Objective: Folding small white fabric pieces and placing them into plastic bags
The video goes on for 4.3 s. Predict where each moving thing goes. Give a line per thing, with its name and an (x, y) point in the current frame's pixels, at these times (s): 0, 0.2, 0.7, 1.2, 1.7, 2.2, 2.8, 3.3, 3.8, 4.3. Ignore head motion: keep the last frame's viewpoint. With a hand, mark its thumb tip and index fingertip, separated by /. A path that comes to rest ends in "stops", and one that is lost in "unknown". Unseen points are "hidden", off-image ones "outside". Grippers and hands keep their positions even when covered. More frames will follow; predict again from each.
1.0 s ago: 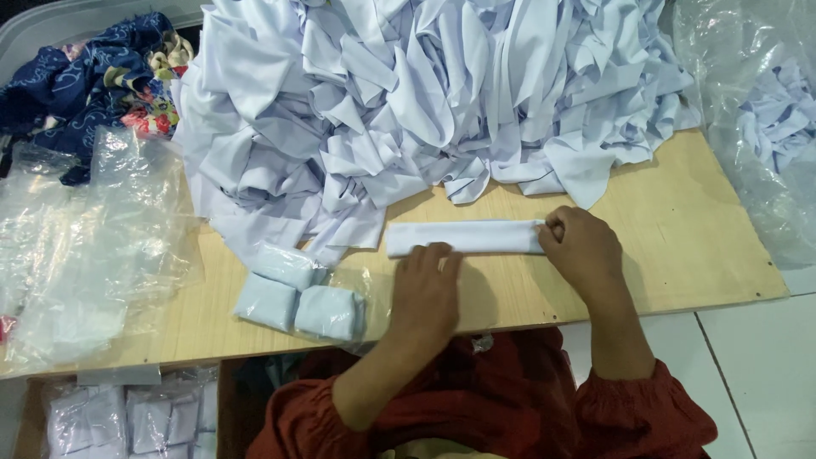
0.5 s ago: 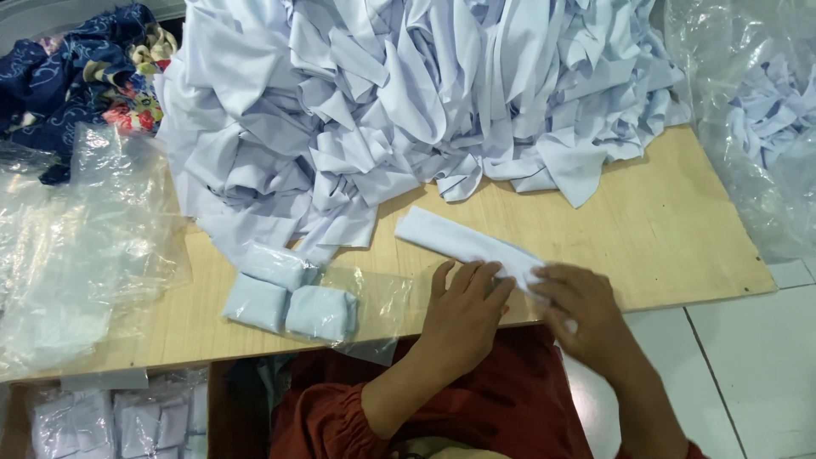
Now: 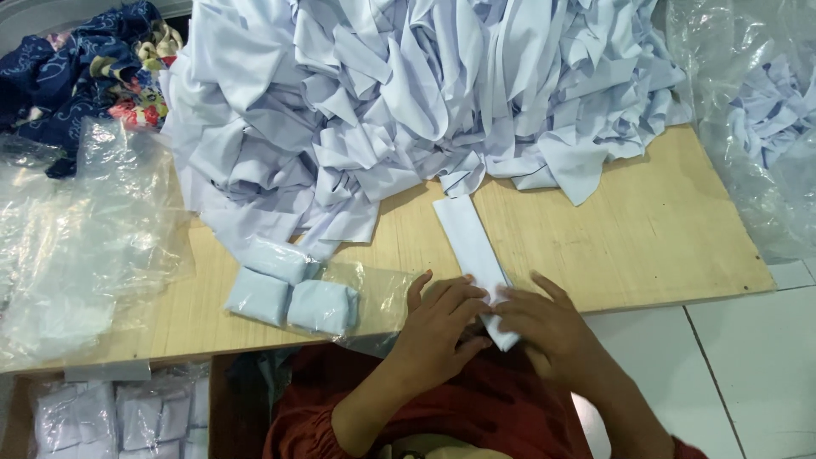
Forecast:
white fabric piece with blue trim: (476, 269) (471, 249) (465, 243) (480, 259) (477, 240) (479, 251) (459, 311) (483, 269) (488, 269) (491, 267)
left hand: (483, 340)/(488, 310) (475, 314)/(473, 283) (472, 301)/(476, 277) (485, 289)/(477, 273) (466, 247)/(455, 227) (473, 252)/(464, 239) (452, 310)/(453, 292) (339, 293)/(342, 288) (375, 312)/(355, 276) (422, 309)/(390, 291)
right hand: (530, 333)/(502, 331) (509, 290)/(492, 279) (473, 263)/(481, 222) (498, 290)/(483, 277) (482, 247)/(479, 205) (480, 262)/(481, 251) (469, 303)/(460, 288) (496, 267)/(497, 252) (504, 272)/(505, 259) (507, 271)/(509, 259)

